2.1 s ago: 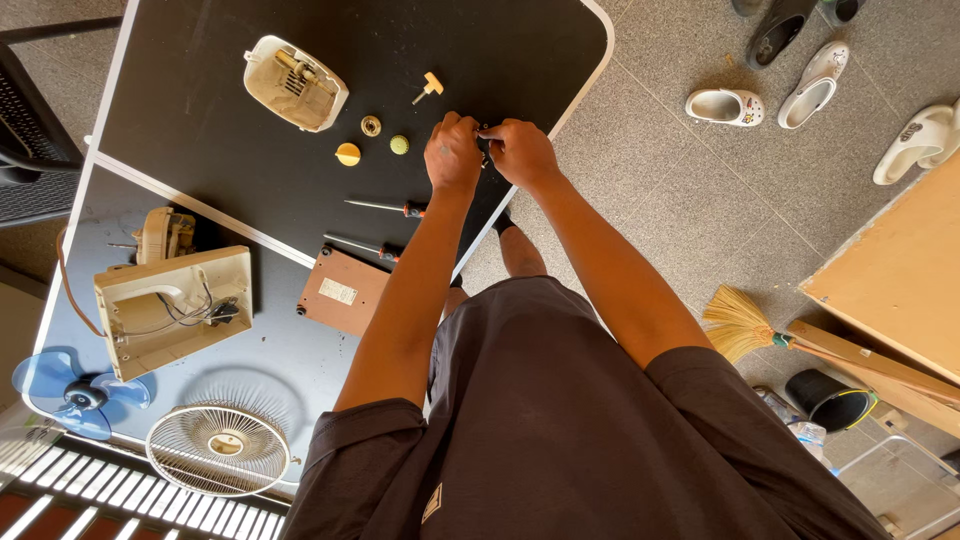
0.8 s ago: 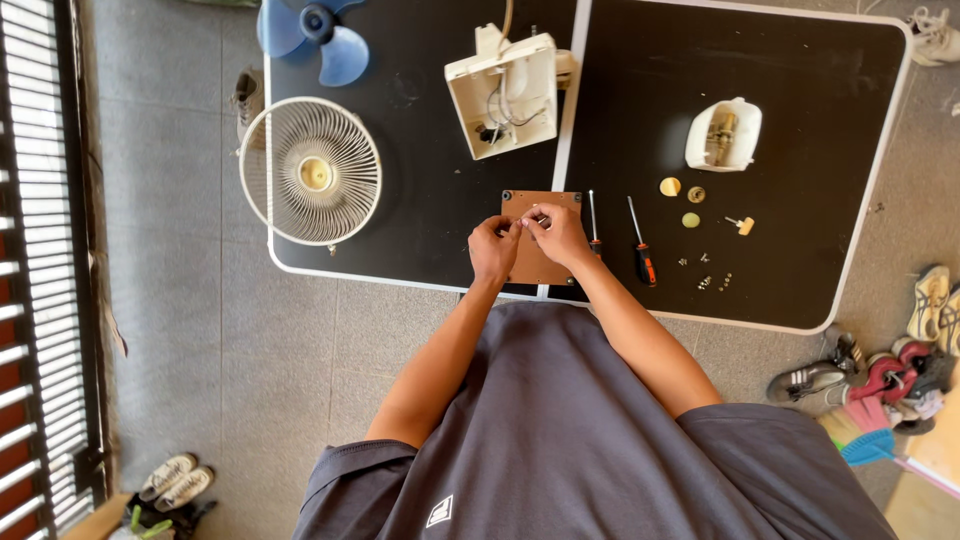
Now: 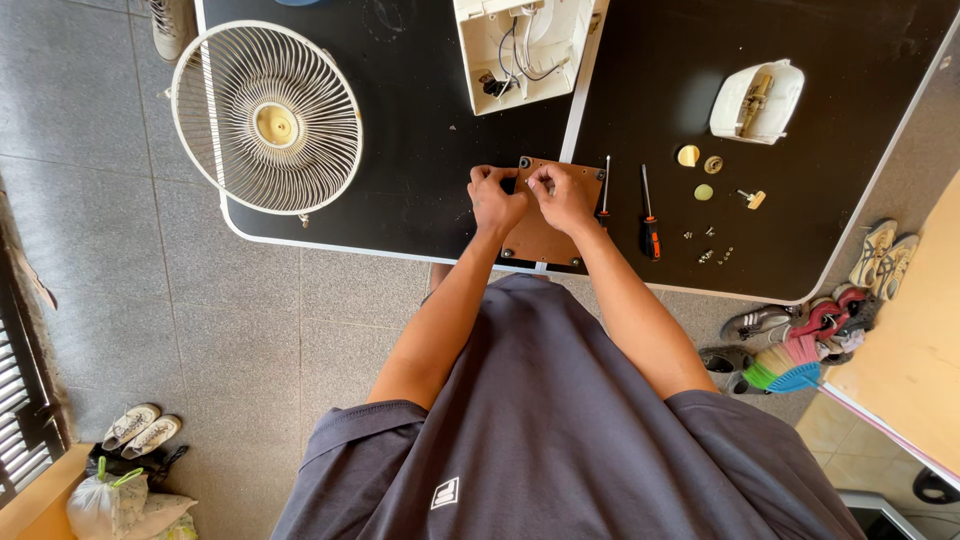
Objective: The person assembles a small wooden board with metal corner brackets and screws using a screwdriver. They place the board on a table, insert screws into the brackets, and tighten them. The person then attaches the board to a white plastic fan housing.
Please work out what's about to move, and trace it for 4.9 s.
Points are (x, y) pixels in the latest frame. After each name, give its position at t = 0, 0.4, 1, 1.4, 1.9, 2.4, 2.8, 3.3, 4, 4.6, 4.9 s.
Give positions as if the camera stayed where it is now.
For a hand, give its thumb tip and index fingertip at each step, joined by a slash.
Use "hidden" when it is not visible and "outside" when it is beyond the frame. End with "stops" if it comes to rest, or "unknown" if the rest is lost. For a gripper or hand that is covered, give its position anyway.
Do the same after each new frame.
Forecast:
brown wooden board with rubber feet: (550, 214) (559, 215) (561, 219) (560, 219) (557, 220) (554, 220) (544, 213) (559, 194) (538, 177) (560, 161) (605, 112)
long screwdriver with mostly black handle: (606, 198) (606, 198) (606, 198) (606, 198) (606, 198) (606, 198) (606, 198) (606, 198) (617, 200) (645, 172) (699, 155)
left hand: (519, 192)/(515, 175) (538, 183)/(523, 171) (545, 183)/(544, 173) (546, 182)/(546, 175) (548, 181)/(545, 178) (544, 182)/(540, 180) (532, 172)/(534, 172) (534, 188)/(528, 155) (513, 176)/(516, 175) (524, 160)/(532, 155) (524, 222)/(557, 184)
right hand: (532, 181)/(534, 181) (548, 177)/(550, 176) (553, 175)/(558, 174) (557, 178)/(561, 178) (554, 180)/(560, 162) (552, 186)/(552, 178) (563, 190)/(561, 166) (602, 179)/(601, 167) (602, 229)/(628, 214) (599, 198)/(627, 198) (635, 175)/(665, 183)

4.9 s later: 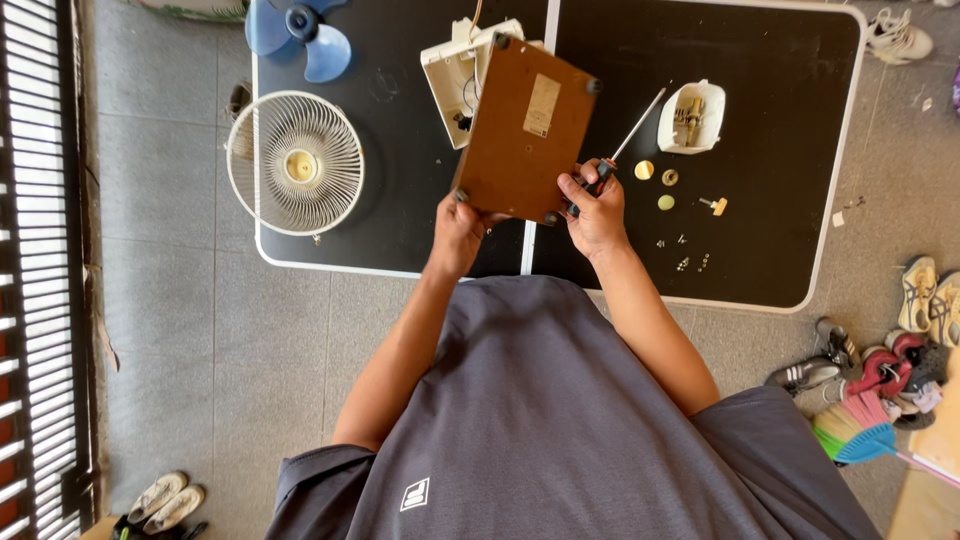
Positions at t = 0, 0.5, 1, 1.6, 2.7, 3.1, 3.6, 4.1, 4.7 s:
brown wooden board with rubber feet: (526, 129) (455, 87) (430, 83) (448, 94) (458, 94) (446, 89) (436, 65) (547, 88) (585, 114)
long screwdriver with mostly black handle: (614, 159) (559, 197) (502, 329) (480, 356) (443, 376) (447, 372) (498, 373) (739, 78) (726, 106)
left hand: (465, 206)/(493, 182) (448, 182)/(458, 172) (441, 190)/(437, 157) (455, 197)/(447, 160) (441, 195)/(443, 181) (432, 190)/(436, 179) (444, 165)/(446, 150) (489, 171)/(497, 154) (487, 94)/(491, 69)
right hand: (562, 177)/(589, 181) (588, 177)/(578, 177) (581, 252)/(564, 226) (574, 263)/(551, 239) (521, 304)/(510, 269) (512, 299)/(505, 265) (547, 278)/(545, 248) (662, 91)/(714, 51) (642, 135)/(706, 74)

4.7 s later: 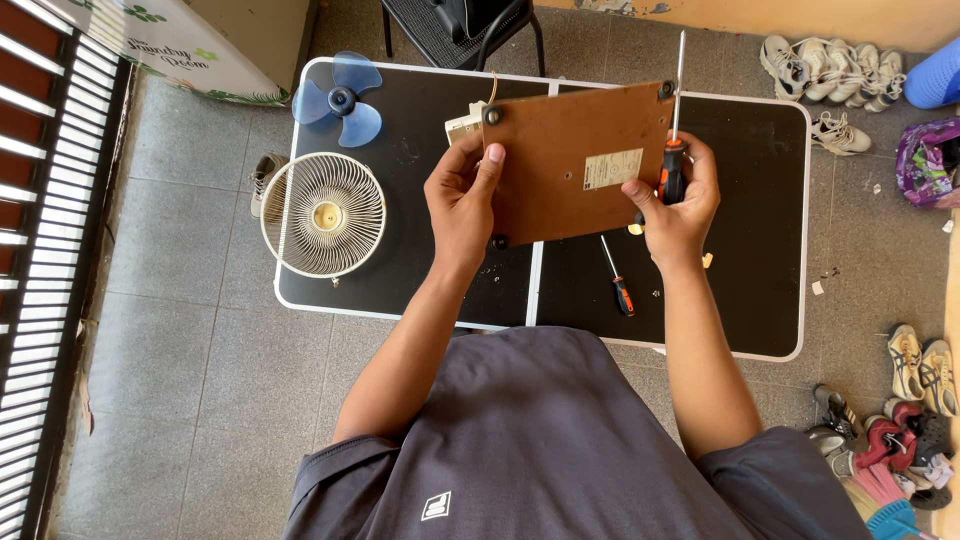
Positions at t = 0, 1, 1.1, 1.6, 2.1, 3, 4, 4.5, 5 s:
brown wooden board with rubber feet: (574, 165) (564, 151) (564, 155) (555, 155) (554, 161) (491, 138) (551, 255) (552, 212) (543, 195)
long screwdriver with mostly black handle: (674, 135) (627, 199) (626, 200) (614, 208) (601, 230) (675, 157) (624, 166) (624, 214) (623, 225)
left hand: (497, 147)/(500, 131) (534, 139)/(534, 107) (532, 138)/(532, 108) (522, 146)/(525, 109) (517, 157)/(522, 122) (386, 131)/(376, 105) (564, 217)/(575, 175) (522, 170)/(525, 128) (523, 177)/(531, 134)
right hand: (622, 183)/(668, 138) (639, 214)/(641, 188) (639, 215)/(641, 192) (622, 224)/(624, 200) (608, 246)/(614, 225) (618, 200)/(651, 200) (576, 206)/(609, 199) (624, 227)/(640, 203) (620, 235)/(636, 212)

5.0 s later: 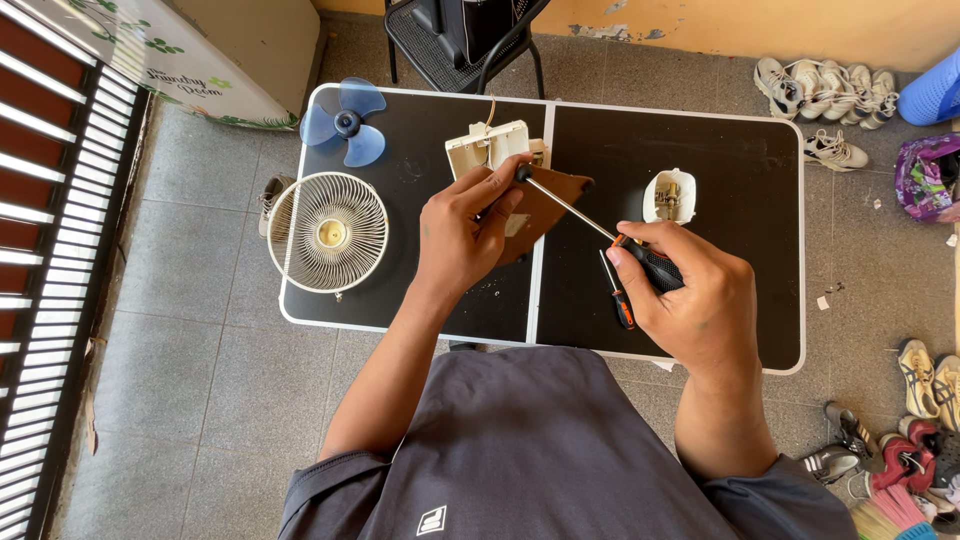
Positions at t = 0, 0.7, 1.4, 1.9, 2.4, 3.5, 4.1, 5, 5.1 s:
brown wooden board with rubber feet: (537, 210) (498, 171) (565, 195) (557, 191) (537, 267) (530, 293) stops
long screwdriver with mostly black handle: (614, 237) (626, 242) (688, 194) (684, 198) (606, 258) (579, 287) (580, 298) stops
left hand: (517, 193)/(524, 153) (509, 234)/(532, 213) (522, 215)/(503, 169) (498, 208)/(486, 178) (495, 288)/(491, 253) (503, 311)/(489, 285) (570, 312)/(579, 290) (598, 318)/(603, 306) (598, 304)/(599, 292)
right hand: (611, 247)/(625, 225) (612, 267)/(617, 275) (616, 221)/(649, 228) (613, 222)/(646, 227) (581, 277)/(595, 279) (573, 299)/(578, 304) (624, 314)/(627, 317) (711, 318)/(711, 320) (683, 296)/(681, 298)

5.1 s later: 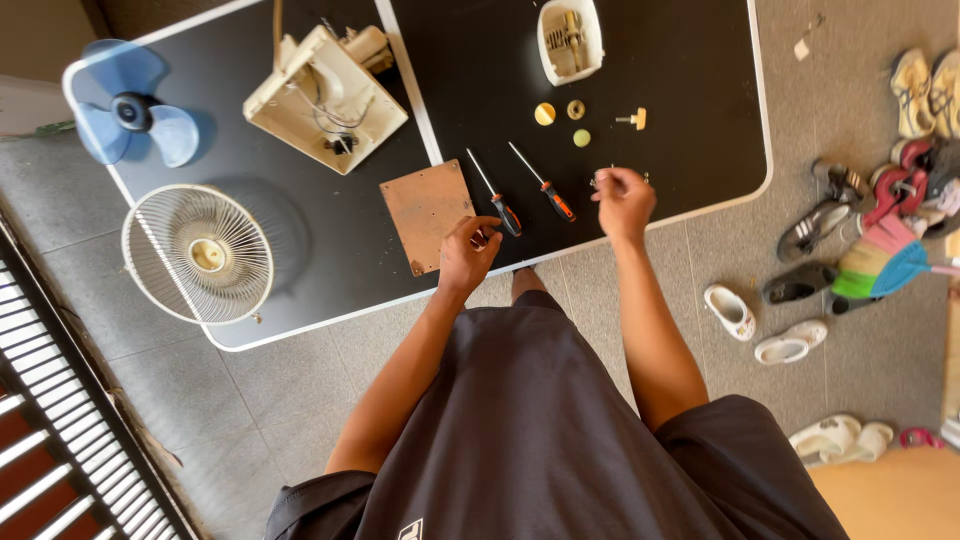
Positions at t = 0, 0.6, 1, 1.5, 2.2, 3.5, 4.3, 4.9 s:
small metal nut: hidden (434, 231) (393, 261) (419, 272) (489, 282) (487, 284) hidden hidden
left hand: (500, 235)/(498, 220) (428, 251)/(419, 230) (387, 279)/(376, 271) (410, 288)/(404, 277) (440, 320)/(444, 275) stops
right hand: (601, 172)/(600, 174) (445, 230)/(441, 228) (408, 259)/(404, 250) (431, 272)/(427, 267) (492, 285)/(495, 284) (488, 282)/(496, 283) (498, 287)/(504, 278) (495, 292)/(495, 279)

